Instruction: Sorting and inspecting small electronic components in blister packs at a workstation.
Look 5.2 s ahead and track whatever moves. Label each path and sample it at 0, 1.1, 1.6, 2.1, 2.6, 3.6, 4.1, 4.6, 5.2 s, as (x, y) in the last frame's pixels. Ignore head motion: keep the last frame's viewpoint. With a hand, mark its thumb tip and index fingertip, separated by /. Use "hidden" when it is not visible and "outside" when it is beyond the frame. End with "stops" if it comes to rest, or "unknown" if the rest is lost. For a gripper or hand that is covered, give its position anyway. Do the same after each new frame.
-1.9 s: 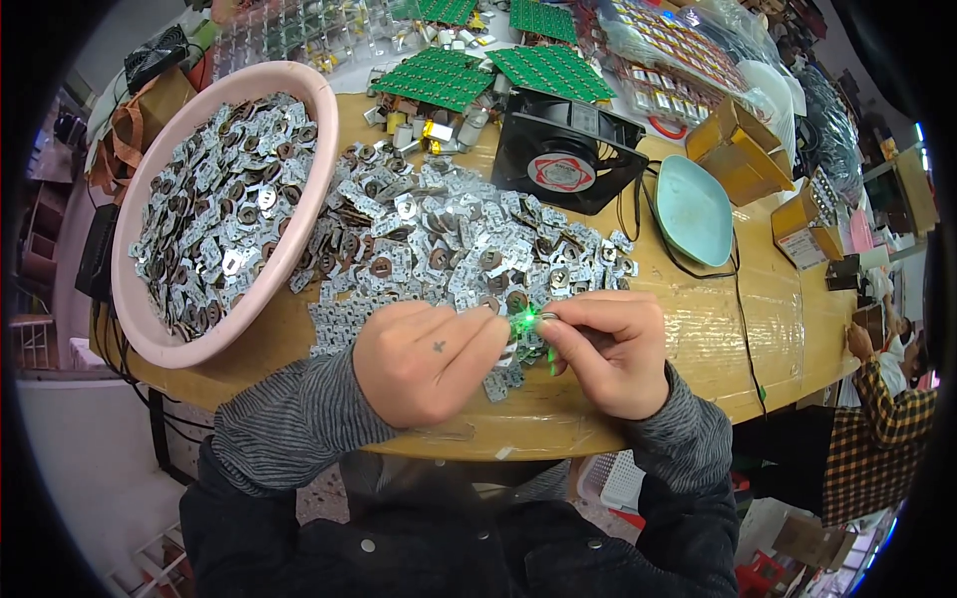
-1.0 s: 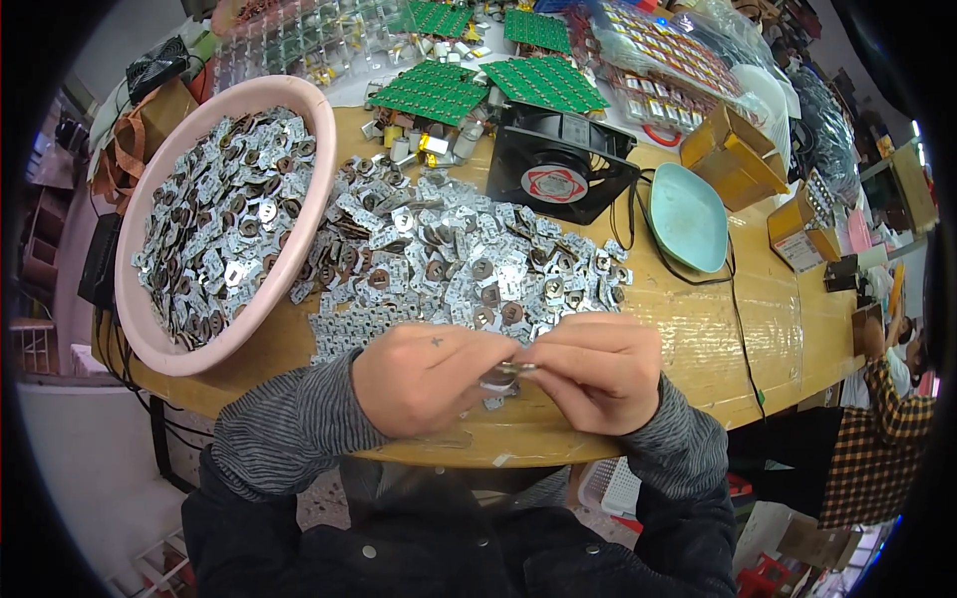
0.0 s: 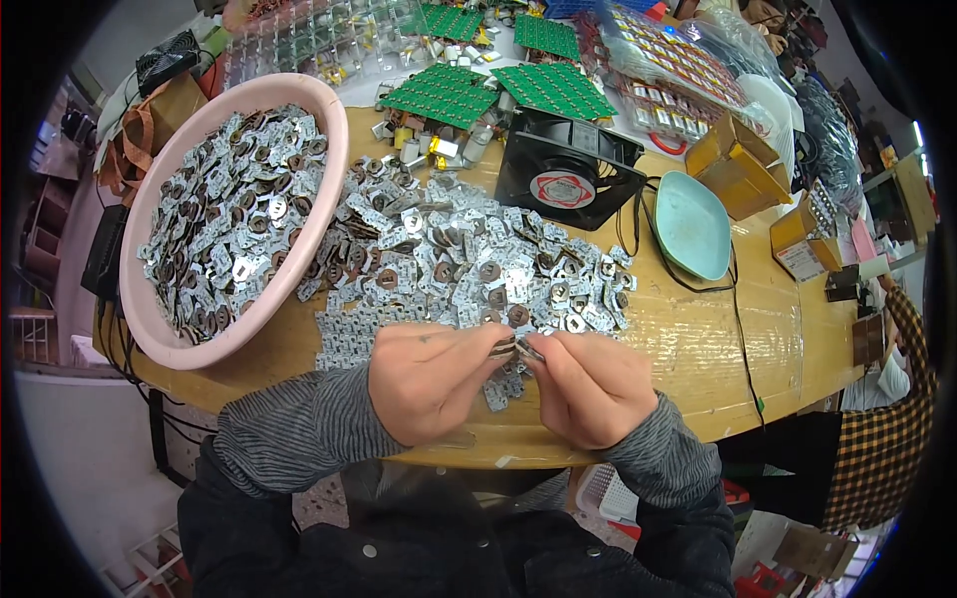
strip of small white circuit boards: (505, 348) (511, 345) (515, 325) (510, 328) (510, 362) (502, 338) (505, 345) stops
silver coin cell battery: (531, 348) (546, 335) (544, 318) (552, 314) (548, 318) (539, 326) (538, 335) (536, 333) (561, 294)
left hand: (482, 356)/(503, 326) (464, 363)/(498, 332) (470, 361)/(497, 323) (483, 349)/(509, 314) (485, 376)/(509, 337) (466, 354)/(491, 324) stops
right hand: (538, 354)/(540, 336) (539, 347)/(542, 345) (544, 328)/(536, 320) (559, 321)/(551, 305) (536, 354)/(526, 340) (548, 333)/(538, 322) (545, 336)/(535, 334) (541, 338)/(535, 336) (561, 305)/(554, 295)

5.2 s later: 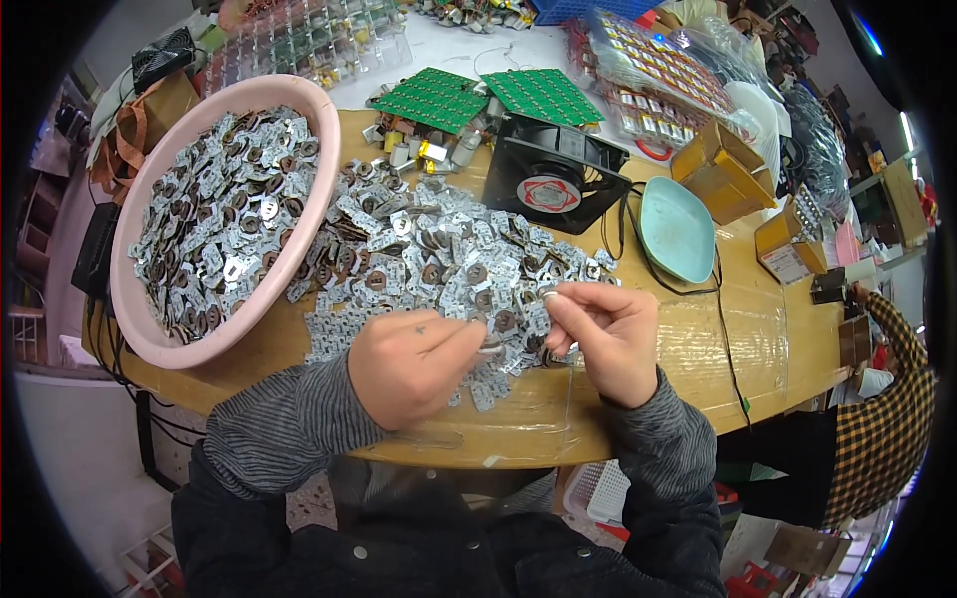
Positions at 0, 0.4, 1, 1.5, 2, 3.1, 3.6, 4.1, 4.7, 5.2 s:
strip of small white circuit boards: (489, 345) (496, 348) (493, 342) (495, 352) (468, 354) (469, 356) (492, 356) stops
silver coin cell battery: (549, 295) (532, 313) (555, 280) (510, 352) (520, 339) (530, 329) (535, 333) (530, 341) (525, 325) hidden
left hand: (457, 355)/(478, 332) (464, 359)/(485, 333) (469, 352)/(479, 332) (486, 365)/(495, 344) (439, 263)/(493, 335) (484, 360)/(488, 351) (473, 371)/(487, 349) (451, 379)/(479, 349) (455, 374)/(479, 342) (463, 372)/(483, 345)
right hand: (549, 305)/(542, 295) (531, 324)/(525, 313) (554, 300)/(551, 281) (519, 355)/(510, 337) (514, 351)/(509, 342) (528, 340)/(535, 322) (531, 347)/(520, 339) (522, 354)/(516, 347) (527, 334)/(518, 327) (532, 365)/(528, 345)

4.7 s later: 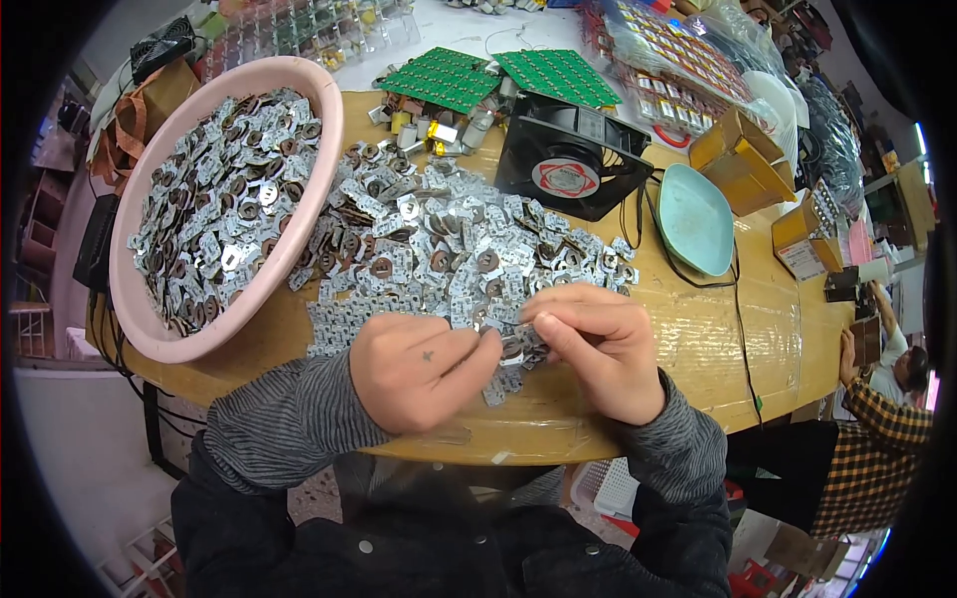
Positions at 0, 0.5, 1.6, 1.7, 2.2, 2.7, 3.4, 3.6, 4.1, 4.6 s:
strip of small white circuit boards: (502, 344) (503, 347) (475, 362) (475, 375) (485, 378) (490, 385) (479, 359) (476, 351) (480, 369) (488, 376)
silver coin cell battery: (534, 317) hidden (530, 337) (547, 321) (536, 333) (531, 313) (510, 349) (540, 337) (537, 359) (539, 339)
left hand: (459, 368)/(485, 336) (468, 366)/(489, 338) (487, 359)/(497, 340) (479, 363)/(496, 339) (448, 381)/(493, 332) (464, 381)/(504, 344) (488, 363)/(504, 336) (479, 357)/(498, 329) (474, 369)/(495, 346) (455, 390)/(490, 343)
right hand: (536, 327)/(527, 319) (541, 360)/(537, 339) (540, 343)/(534, 329) (548, 334)/(541, 320) (533, 343)/(528, 329) (539, 317)/(533, 307) (523, 357)/(512, 339) (542, 344)/(538, 330) (539, 363)/(544, 349) (543, 350)/(537, 342)

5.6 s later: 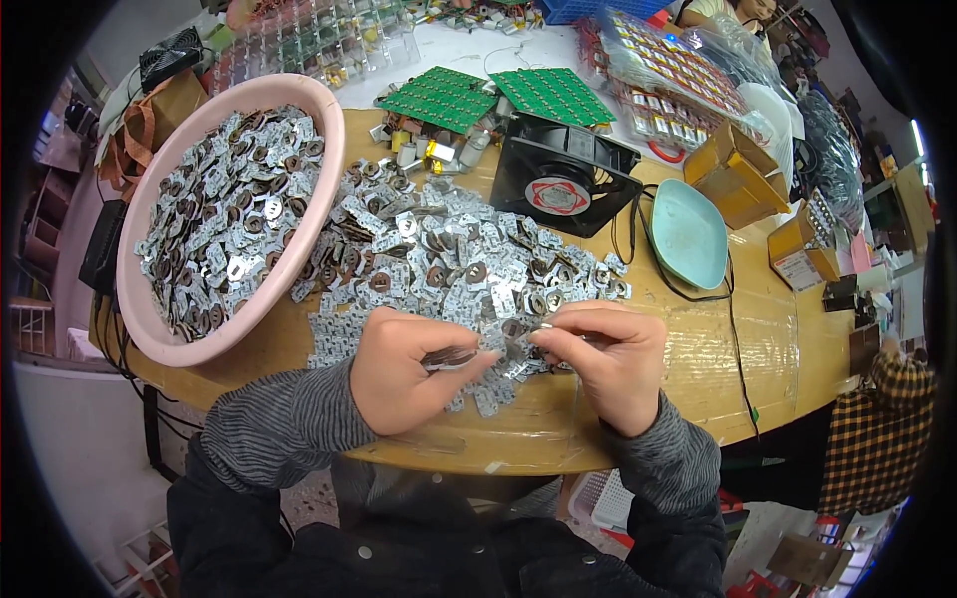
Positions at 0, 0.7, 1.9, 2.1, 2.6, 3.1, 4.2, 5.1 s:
strip of small white circuit boards: (455, 357) (471, 379) hidden hidden hidden hidden hidden hidden
strip of small white circuit boards: hidden hidden hidden hidden hidden (471, 353) (498, 357) (491, 354)
silver coin cell battery: (543, 327) (512, 368) (562, 296) (564, 272) (580, 274) (542, 339) (533, 352) (540, 334)
left hand: (482, 365)/(475, 353) (478, 379)/(496, 363) (502, 441)/(516, 405) (489, 440)/(512, 408) (497, 408)/(521, 385) (481, 364)/(490, 325) (457, 374)/(494, 359) (475, 365)/(487, 340)
right hand: (546, 337)/(544, 326) (524, 374)/(517, 358) (556, 305)/(553, 286) (557, 287)/(551, 269) (574, 291)/(564, 276) (535, 357)/(527, 340) (527, 366)/(520, 356) (546, 343)/(541, 334)

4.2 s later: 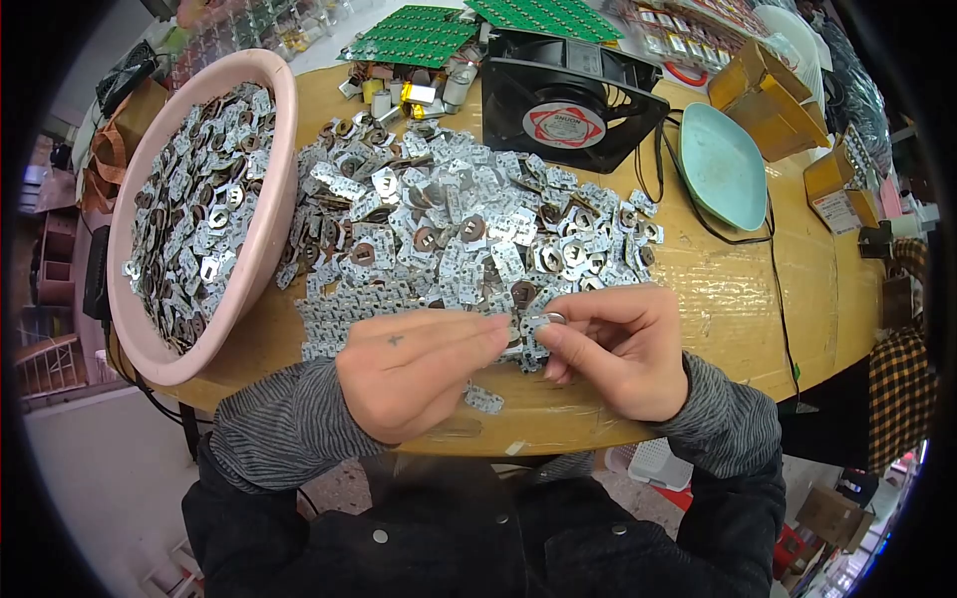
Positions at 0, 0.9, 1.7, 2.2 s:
strip of small white circuit boards: (508, 329) (498, 328) (516, 362) (513, 345)
silver coin cell battery: (550, 318) (557, 297) (539, 360) (557, 341)
left hand: (463, 351)/(502, 334) (481, 341)/(492, 312) (494, 370)/(511, 342) (483, 358)/(505, 329)
right hand: (544, 337)/(536, 323) (565, 308)/(558, 298) (549, 366)/(534, 346) (566, 347)/(553, 331)

